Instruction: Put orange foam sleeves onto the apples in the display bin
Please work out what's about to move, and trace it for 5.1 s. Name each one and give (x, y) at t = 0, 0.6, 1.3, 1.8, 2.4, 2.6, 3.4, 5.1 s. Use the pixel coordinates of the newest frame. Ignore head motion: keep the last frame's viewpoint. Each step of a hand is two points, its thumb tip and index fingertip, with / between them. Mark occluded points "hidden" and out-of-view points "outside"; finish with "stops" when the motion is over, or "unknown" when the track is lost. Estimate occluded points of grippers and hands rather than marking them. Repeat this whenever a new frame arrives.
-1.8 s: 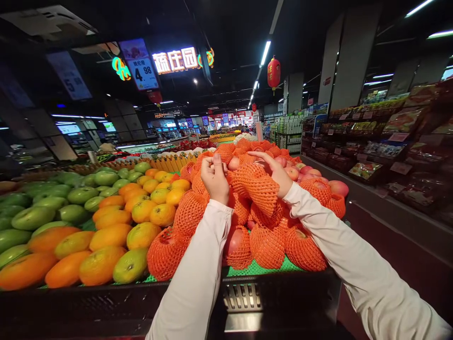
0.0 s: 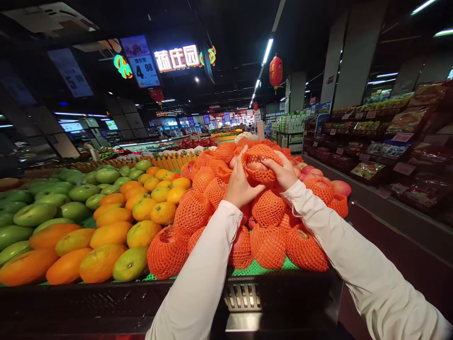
orange foam sleeve: (261, 163) (263, 171) (258, 168) (257, 164) (404, 130) (372, 171) (339, 192) (334, 190)
red apple: (260, 167) (263, 174) (257, 167) (259, 163) (415, 130) (377, 168) (338, 191) hidden
left hand: (265, 182)/(252, 150) (267, 184)/(254, 152) (267, 184)/(245, 153) (264, 179)/(247, 153) (251, 172)/(233, 147) (250, 171)/(233, 146) (248, 170)/(239, 154) (245, 169)/(238, 155)
right hand: (261, 158)/(266, 152) (271, 150)/(273, 153) (273, 147)/(271, 147) (246, 187)/(257, 141) (368, 152)/(424, 108) (354, 177)/(386, 156) (346, 205)/(331, 183) (332, 192)/(326, 185)

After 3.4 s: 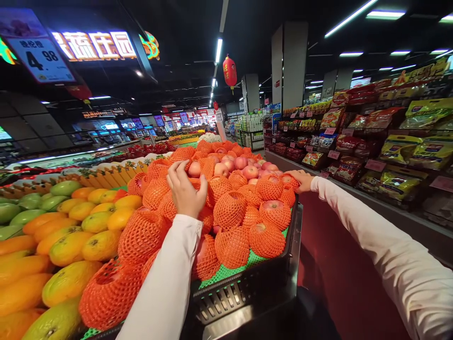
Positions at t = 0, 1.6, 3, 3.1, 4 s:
red apple: hidden hidden (290, 166) (295, 160) (223, 159)
left hand: (203, 177)/(190, 162) (200, 176)/(190, 163) (198, 174)/(190, 163) (189, 175)/(184, 166) (189, 176)/(186, 173)
right hand: (295, 192)/(283, 175) (285, 183)/(281, 177) (284, 173)/(297, 159) (285, 167)/(301, 153) (229, 149)/(220, 155)

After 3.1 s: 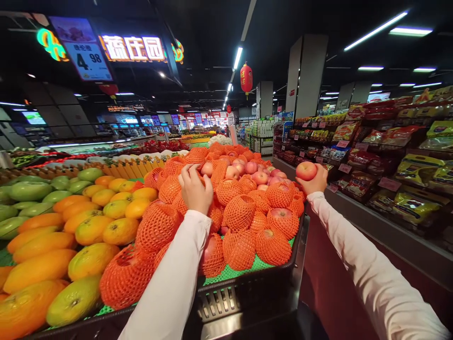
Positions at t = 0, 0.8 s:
red apple: (306, 171) (238, 164)
right hand: (295, 177)/(313, 165) (246, 155)/(235, 159)

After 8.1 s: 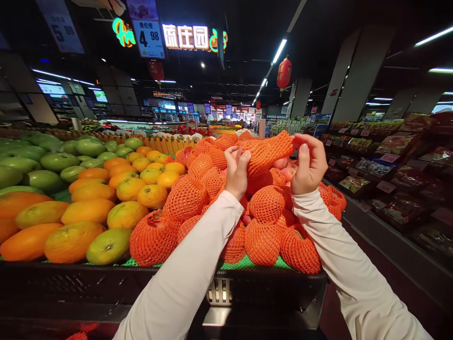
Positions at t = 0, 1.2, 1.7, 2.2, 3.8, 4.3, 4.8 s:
orange foam sleeve: (263, 154) (259, 161) (263, 160) (266, 162) hidden (249, 155) (246, 158)
right hand: (301, 145)/(295, 134) (264, 173)/(265, 169) (254, 176)/(259, 146) (257, 173)/(263, 152) (276, 163)/(278, 143) (268, 156)/(265, 155) (269, 154)/(267, 158)

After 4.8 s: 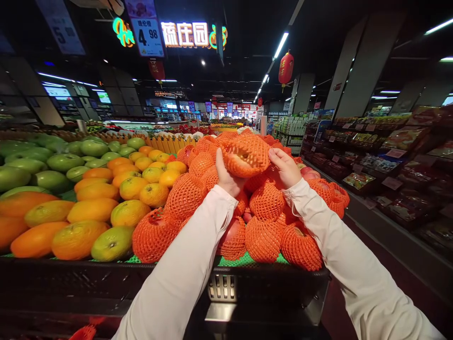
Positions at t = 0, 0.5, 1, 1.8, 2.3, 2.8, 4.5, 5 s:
red apple: (244, 158) (246, 156) (313, 136) (284, 154) hidden hidden (283, 140) (282, 141)
orange foam sleeve: (245, 155) (246, 155) (306, 137) (284, 155) (276, 169) (274, 169) (282, 138) (280, 141)
left hand: (220, 145)/(245, 140) (225, 142)/(246, 141) (242, 145)/(240, 145) (238, 153)/(231, 144) (231, 170)/(226, 168) (237, 182)/(233, 183) unknown
right hand: (268, 151)/(267, 155) (255, 172)/(265, 132) (279, 147)/(322, 120) (274, 168)/(296, 146) (274, 182)/(281, 156) (272, 148)/(273, 138) (274, 138)/(304, 125) (276, 141)/(302, 128)

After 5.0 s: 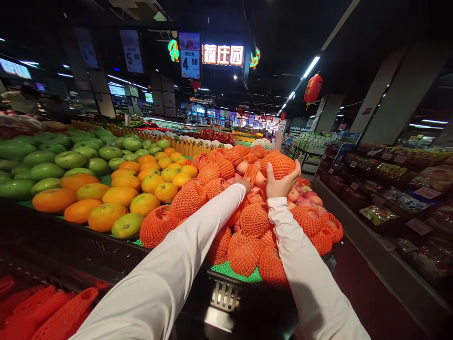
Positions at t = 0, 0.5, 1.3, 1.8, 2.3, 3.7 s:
orange foam sleeve: (277, 166) (278, 167) (278, 192) hidden hidden hidden
orange foam sleeve: (251, 174) (251, 174) (208, 137) (258, 163) (259, 170) (270, 173)
red apple: hidden hidden hidden hidden (246, 188) (254, 191)
right hand: (273, 166)/(299, 159) (273, 166)/(298, 159) (243, 185)/(249, 169) (257, 169)/(264, 163) (260, 176)/(269, 161) (278, 164)/(283, 162)

